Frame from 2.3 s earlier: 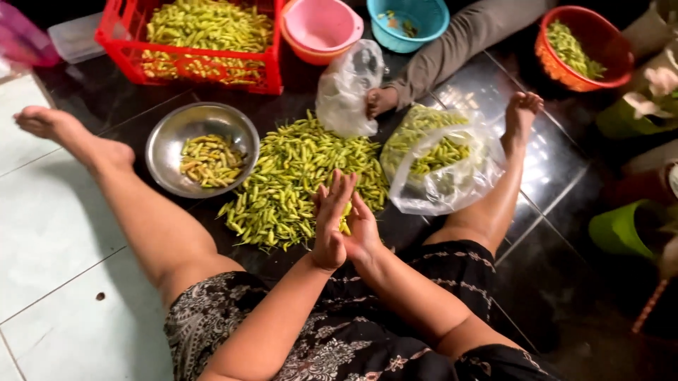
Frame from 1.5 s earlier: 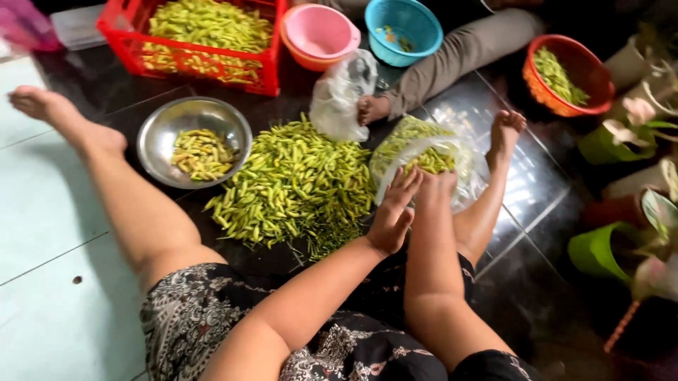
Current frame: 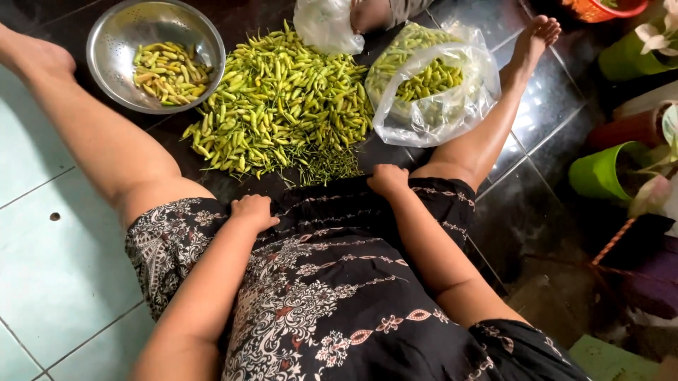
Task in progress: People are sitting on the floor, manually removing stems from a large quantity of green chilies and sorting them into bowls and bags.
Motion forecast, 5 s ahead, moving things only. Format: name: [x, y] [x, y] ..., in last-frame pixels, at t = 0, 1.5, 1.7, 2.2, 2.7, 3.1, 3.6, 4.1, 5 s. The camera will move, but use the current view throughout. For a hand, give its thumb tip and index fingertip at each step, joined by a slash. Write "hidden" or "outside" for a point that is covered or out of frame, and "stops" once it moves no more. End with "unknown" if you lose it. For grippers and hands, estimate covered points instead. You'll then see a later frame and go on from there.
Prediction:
left hand: [275, 220]/[265, 208] [295, 206]/[287, 207] [304, 191]/[298, 179] [295, 178]/[301, 183] [303, 185]/[302, 181] [284, 169]/[296, 182] [302, 184]/[301, 177] [304, 187]/[302, 183] [293, 185]/[291, 185]
right hand: [371, 180]/[377, 177] [306, 161]/[308, 160] [308, 168]/[309, 165] [307, 174]/[309, 175] [305, 178]/[309, 179] [310, 171]/[313, 176] [307, 172]/[312, 180] [307, 173]/[312, 181] [315, 164]/[321, 170]

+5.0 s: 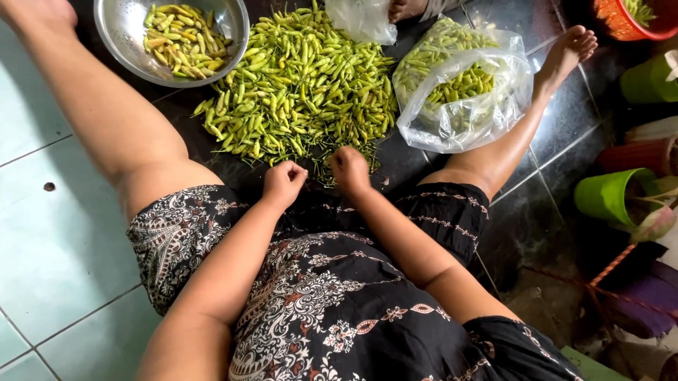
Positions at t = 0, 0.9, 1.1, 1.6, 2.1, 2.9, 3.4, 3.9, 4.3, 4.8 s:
left hand: [305, 175]/[303, 174] [296, 163]/[295, 156] [297, 163]/[298, 162] [297, 164]/[297, 167] [299, 164]/[300, 167] [297, 158]/[298, 166] [288, 157]/[289, 162] [221, 83]/[216, 93] [280, 162]/[281, 167] [295, 164]/[295, 163]
right hand: [332, 156]/[337, 163] [303, 165]/[305, 169] [305, 174]/[308, 177] [312, 165]/[313, 170] [313, 155]/[317, 163] [312, 159]/[314, 161] [333, 156]/[337, 157] [346, 156]/[350, 151] [300, 153]/[307, 146] [310, 148]/[316, 149]

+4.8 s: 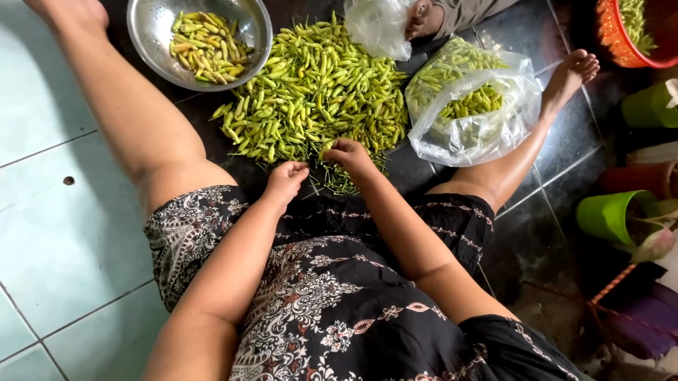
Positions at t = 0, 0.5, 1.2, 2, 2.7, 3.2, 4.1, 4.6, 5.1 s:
handful of green chilies: [324, 151] [318, 167] [319, 169] [271, 166] [299, 171] [302, 168] [278, 176] [280, 179] [288, 183]
left hand: [307, 169]/[307, 167] [315, 170]/[313, 174] [316, 174]/[314, 173] [273, 148]/[268, 147] [302, 160]/[298, 162] [302, 160]/[297, 166] [279, 157]/[279, 154] [283, 157]/[281, 158] [301, 162]/[298, 162]
right hand: [323, 153]/[329, 154] [325, 156]/[325, 164] [340, 159]/[343, 164] [296, 158]/[305, 158] [302, 186]/[306, 174] [313, 169]/[313, 169] [296, 161]/[299, 162] [299, 158]/[301, 160] [309, 155]/[308, 159]

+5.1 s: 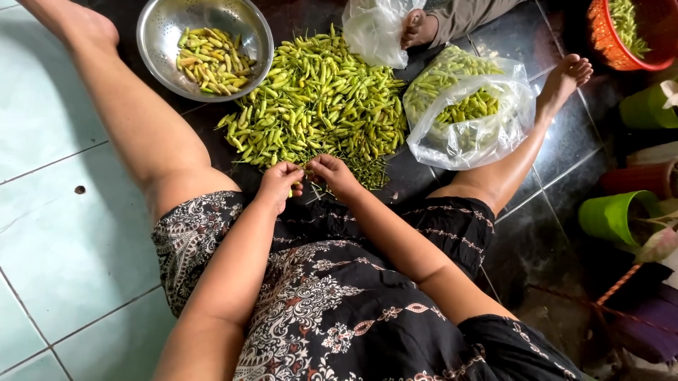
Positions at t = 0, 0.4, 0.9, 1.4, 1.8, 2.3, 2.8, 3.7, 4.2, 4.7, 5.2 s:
handful of green chilies: [290, 190] [292, 190] [297, 183] [282, 179] [278, 177] [284, 185] [287, 191] [275, 175] [289, 184] [299, 188] [260, 172]
left hand: [303, 170]/[300, 170] [304, 170]/[300, 173] [302, 169]/[299, 174] [280, 161]/[281, 162] [274, 158]/[276, 163] [287, 164]/[286, 167] [297, 167]/[297, 172] [268, 156]/[271, 158] [295, 164]/[296, 161] [308, 175]/[304, 177] [254, 155]/[250, 152]
right hand: [310, 163]/[309, 167] [314, 172]/[314, 173] [315, 165]/[317, 168] [321, 172]/[321, 165] [302, 164]/[304, 166] [304, 165]/[308, 166] [301, 173]/[307, 173] [298, 167]/[302, 167] [314, 167]/[314, 168] [318, 168]/[320, 172] [293, 176]/[292, 173]

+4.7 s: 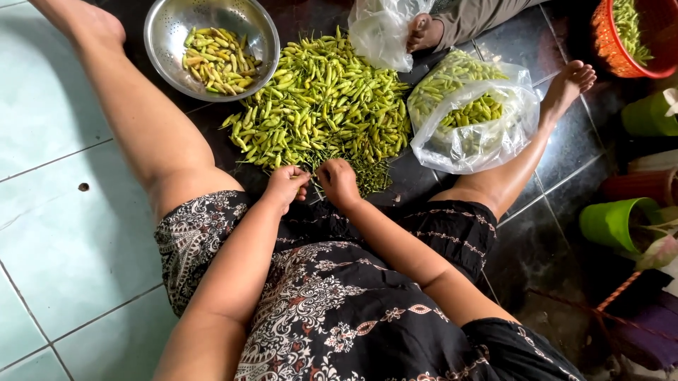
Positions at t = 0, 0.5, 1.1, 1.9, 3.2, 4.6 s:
handful of green chilies: [301, 186] [262, 170] [291, 185] [300, 191] [308, 197] [306, 185]
left hand: [309, 173]/[306, 176] [257, 153]/[253, 150] [303, 163]/[300, 171] [311, 175]/[308, 178] [320, 190]/[318, 190] [314, 182]/[315, 180]
right hand: [320, 167]/[322, 171] [295, 174]/[294, 172] [311, 175]/[313, 174] [315, 179]/[319, 182] [326, 200]/[328, 195] [328, 186]/[329, 188]

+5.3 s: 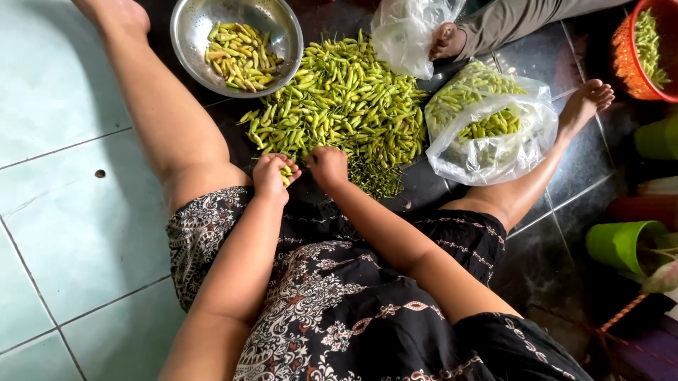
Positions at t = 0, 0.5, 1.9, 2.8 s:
handful of green chilies: [286, 174] [305, 185] [304, 179] [315, 196]
left hand: [283, 159]/[281, 157] [313, 165]/[310, 164] [307, 164]/[307, 162] [331, 185]/[325, 187]
right hand: [306, 158]/[313, 159] [332, 169]/[333, 173] [315, 199]/[317, 196] [333, 174]/[339, 182]

